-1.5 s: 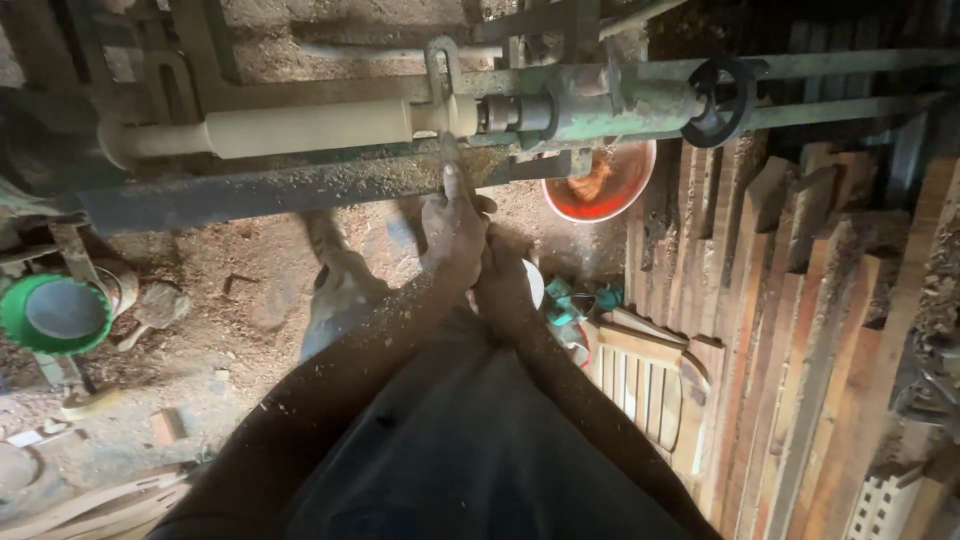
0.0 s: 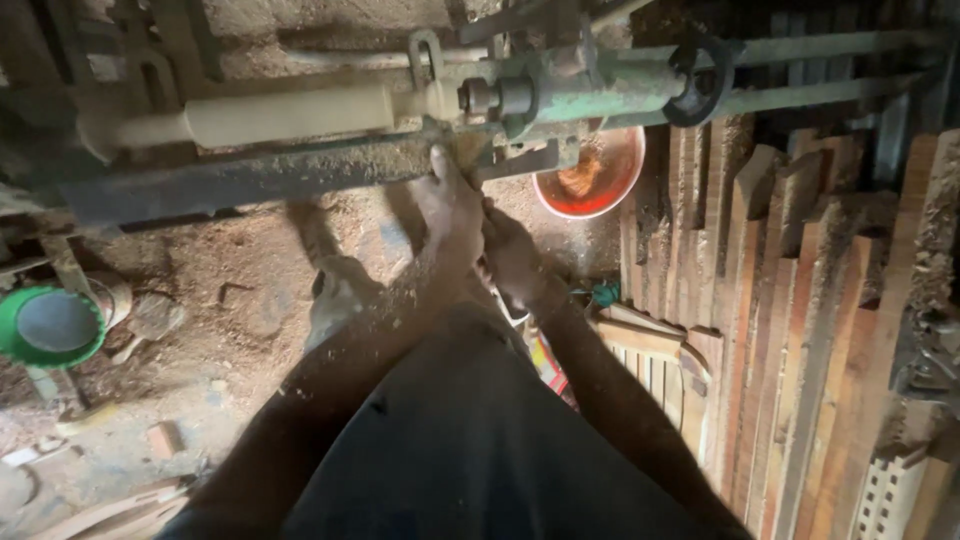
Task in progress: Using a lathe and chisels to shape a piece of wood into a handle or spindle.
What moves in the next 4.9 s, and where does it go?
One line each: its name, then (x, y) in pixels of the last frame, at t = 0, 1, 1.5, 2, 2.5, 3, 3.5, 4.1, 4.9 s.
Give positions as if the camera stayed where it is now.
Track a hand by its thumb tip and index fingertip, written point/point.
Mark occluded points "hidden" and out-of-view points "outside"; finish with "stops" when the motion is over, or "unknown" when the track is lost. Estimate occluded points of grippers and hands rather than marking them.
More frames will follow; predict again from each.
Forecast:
flat steel turning chisel: (468, 210) (477, 203) (468, 204) (475, 202) (468, 201) (481, 201) (487, 202) (465, 206) (484, 206)
left hand: (442, 153)/(465, 179) (450, 164)/(482, 189) (461, 156)/(487, 188) (445, 156)/(473, 183) (448, 157)/(473, 192) (447, 150)/(473, 173) (446, 160)/(475, 178) (451, 157)/(480, 197) (439, 161)/(475, 177)
right hand: (481, 221)/(468, 219) (487, 221)/(479, 250) (466, 223)/(442, 235) (480, 241)/(471, 226) (462, 240)/(459, 233) (488, 220)/(473, 223) (494, 220)/(478, 231) (466, 220)/(438, 249) (489, 231)/(480, 228)

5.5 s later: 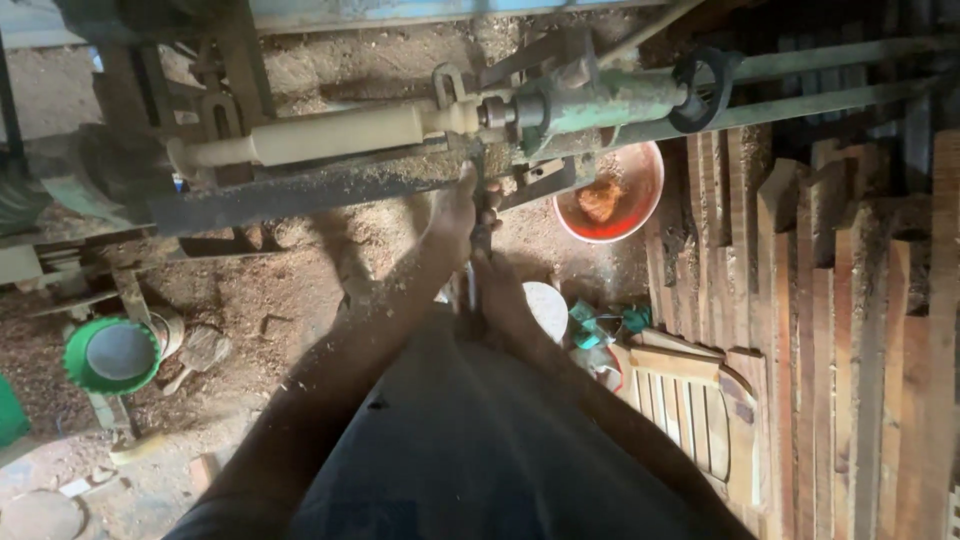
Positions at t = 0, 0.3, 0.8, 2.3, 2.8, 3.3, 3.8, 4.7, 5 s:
left hand: (472, 164)/(493, 188) (464, 165)/(486, 195) (446, 164)/(473, 181) (445, 162)/(484, 177) (458, 160)/(488, 186) (476, 163)/(503, 191) (456, 159)/(485, 183) (470, 157)/(497, 190) (460, 160)/(488, 189)
right hand: (479, 246)/(467, 264) (483, 244)/(472, 275) (497, 235)/(499, 266) (504, 225)/(507, 258) (484, 250)/(481, 238) (463, 268)/(479, 235) (495, 245)/(493, 216) (481, 230)/(461, 259) (485, 239)/(476, 255)

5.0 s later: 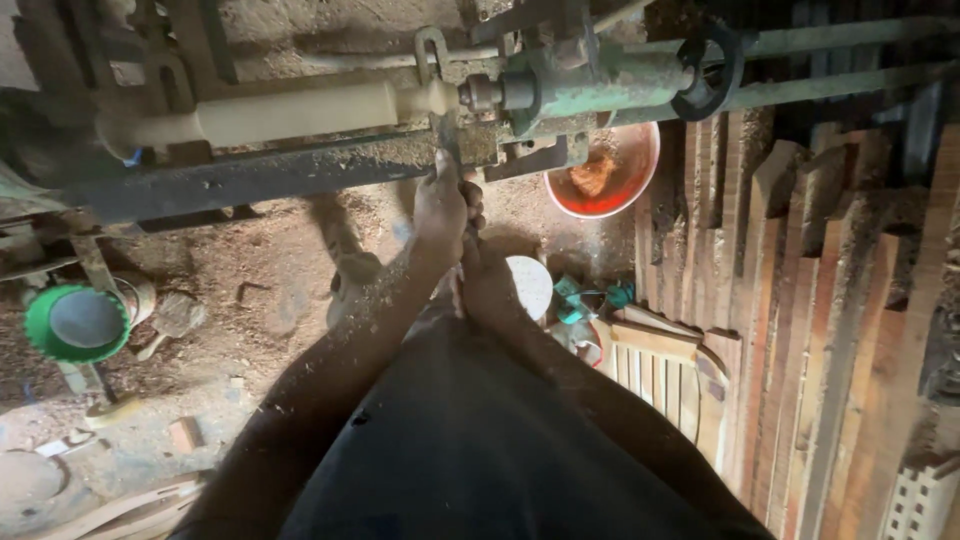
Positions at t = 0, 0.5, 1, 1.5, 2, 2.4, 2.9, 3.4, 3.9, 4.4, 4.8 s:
left hand: (438, 150)/(468, 184) (427, 153)/(461, 167) (434, 150)/(470, 179) (433, 152)/(464, 175) (431, 151)/(468, 178) (441, 153)/(470, 192) (426, 155)/(459, 175) (421, 151)/(459, 183) (427, 156)/(461, 192) (415, 153)/(462, 178) (419, 152)/(463, 182)
right hand: (464, 239)/(455, 253) (492, 219)/(504, 256) (454, 252)/(456, 238) (473, 242)/(480, 210) (470, 247)/(470, 235) (443, 239)/(426, 260) (480, 246)/(489, 239) (472, 237)/(460, 216) (440, 238)/(424, 261) (469, 222)/(468, 256) (457, 247)/(464, 225)

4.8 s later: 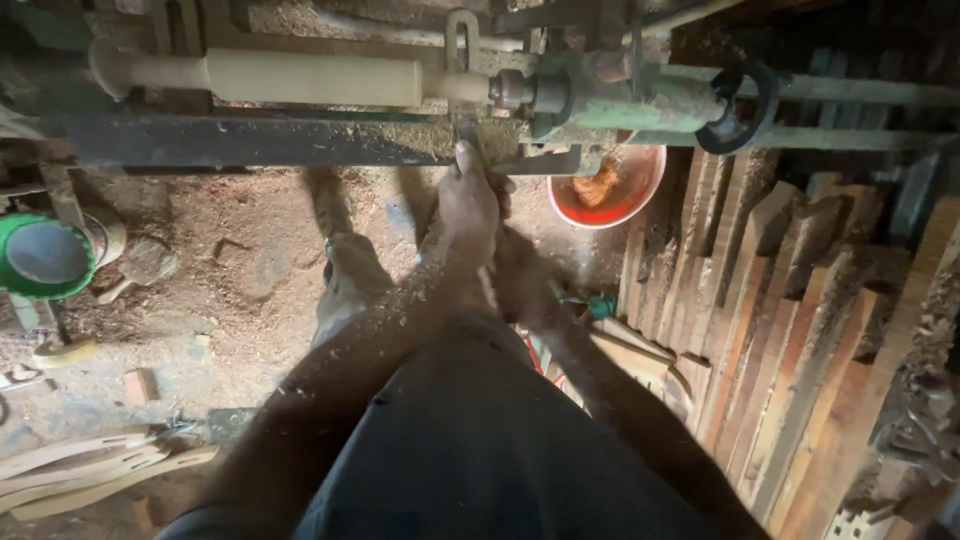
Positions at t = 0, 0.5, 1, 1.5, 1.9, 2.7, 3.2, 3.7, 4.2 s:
left hand: (459, 146)/(499, 183) (479, 150)/(502, 195) (465, 147)/(493, 170) (469, 150)/(501, 184) (487, 156)/(514, 191) (468, 149)/(495, 170) (473, 154)/(504, 189) (469, 151)/(492, 202) (467, 143)/(498, 188)
right hand: (483, 248)/(494, 227) (464, 255)/(465, 246) (510, 242)/(498, 256) (497, 240)/(493, 242) (478, 241)/(458, 250) (512, 237)/(506, 259) (464, 269)/(478, 234) (472, 263)/(482, 225) (476, 272)/(490, 218)

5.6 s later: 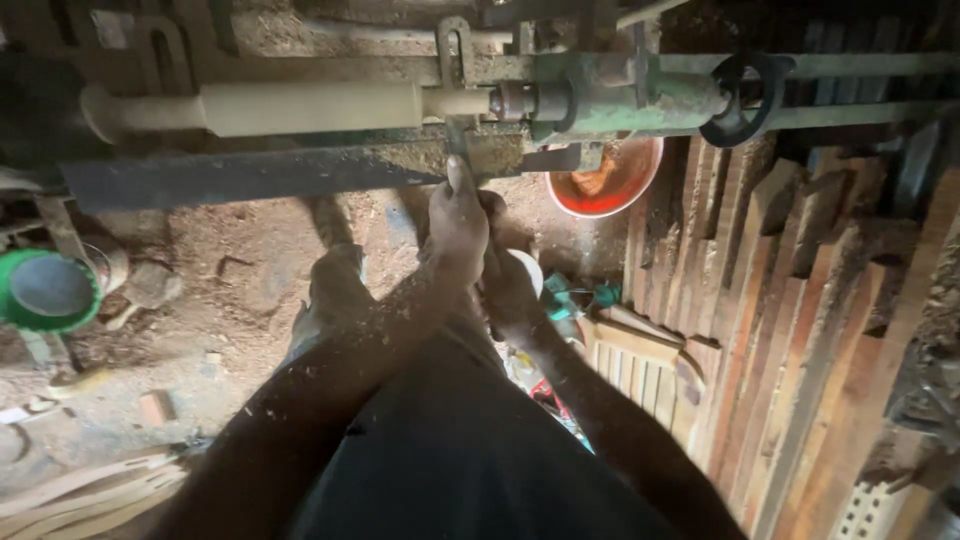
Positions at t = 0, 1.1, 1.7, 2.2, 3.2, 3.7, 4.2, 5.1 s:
flat steel turning chisel: (474, 207) (474, 207) (474, 203) (479, 208) (495, 212) (487, 207) (494, 231) (221, 349)
left hand: (451, 156)/(491, 202) (433, 160)/(473, 180) (444, 158)/(482, 204) (448, 164)/(484, 200) (486, 174)/(513, 206) (467, 161)/(492, 197) (402, 206)/(431, 193) (147, 293)/(215, 280)
right hand: (474, 277)/(494, 234) (492, 239)/(491, 257) (486, 239)/(477, 263) (487, 259)/(487, 237) (481, 245)/(469, 238) (499, 255)/(491, 261) (492, 249)/(486, 258) (234, 400)/(261, 349)

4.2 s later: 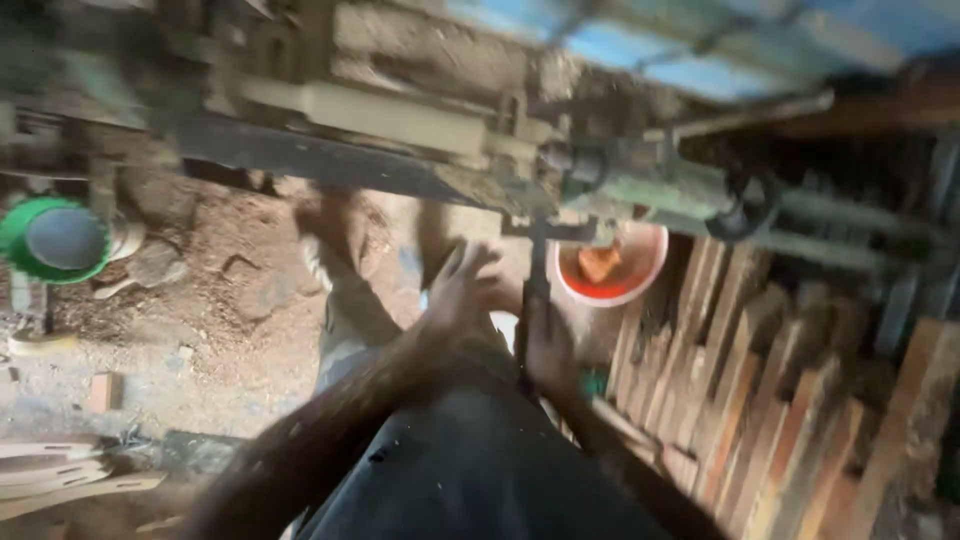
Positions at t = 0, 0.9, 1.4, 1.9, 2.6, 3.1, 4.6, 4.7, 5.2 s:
flat steel turning chisel: (537, 285) (301, 324) (378, 252) (447, 254) (455, 255) (422, 246) (383, 254) (369, 256) (82, 316)
left hand: (468, 245)/(489, 242) (261, 262)/(308, 267) (326, 255)/(366, 265) (463, 220)/(470, 242) (465, 218)/(468, 241) (425, 207)/(432, 242) (365, 209)/(388, 233) (337, 213)/(365, 230) outside
right hand: (534, 300)/(523, 308) (305, 369)/(335, 333) (391, 297)/(400, 282) (408, 297)/(428, 274) (442, 285)/(459, 258) (431, 270)/(432, 251) (388, 280)/(395, 259) (376, 295)/(379, 271) (71, 370)/(112, 323)

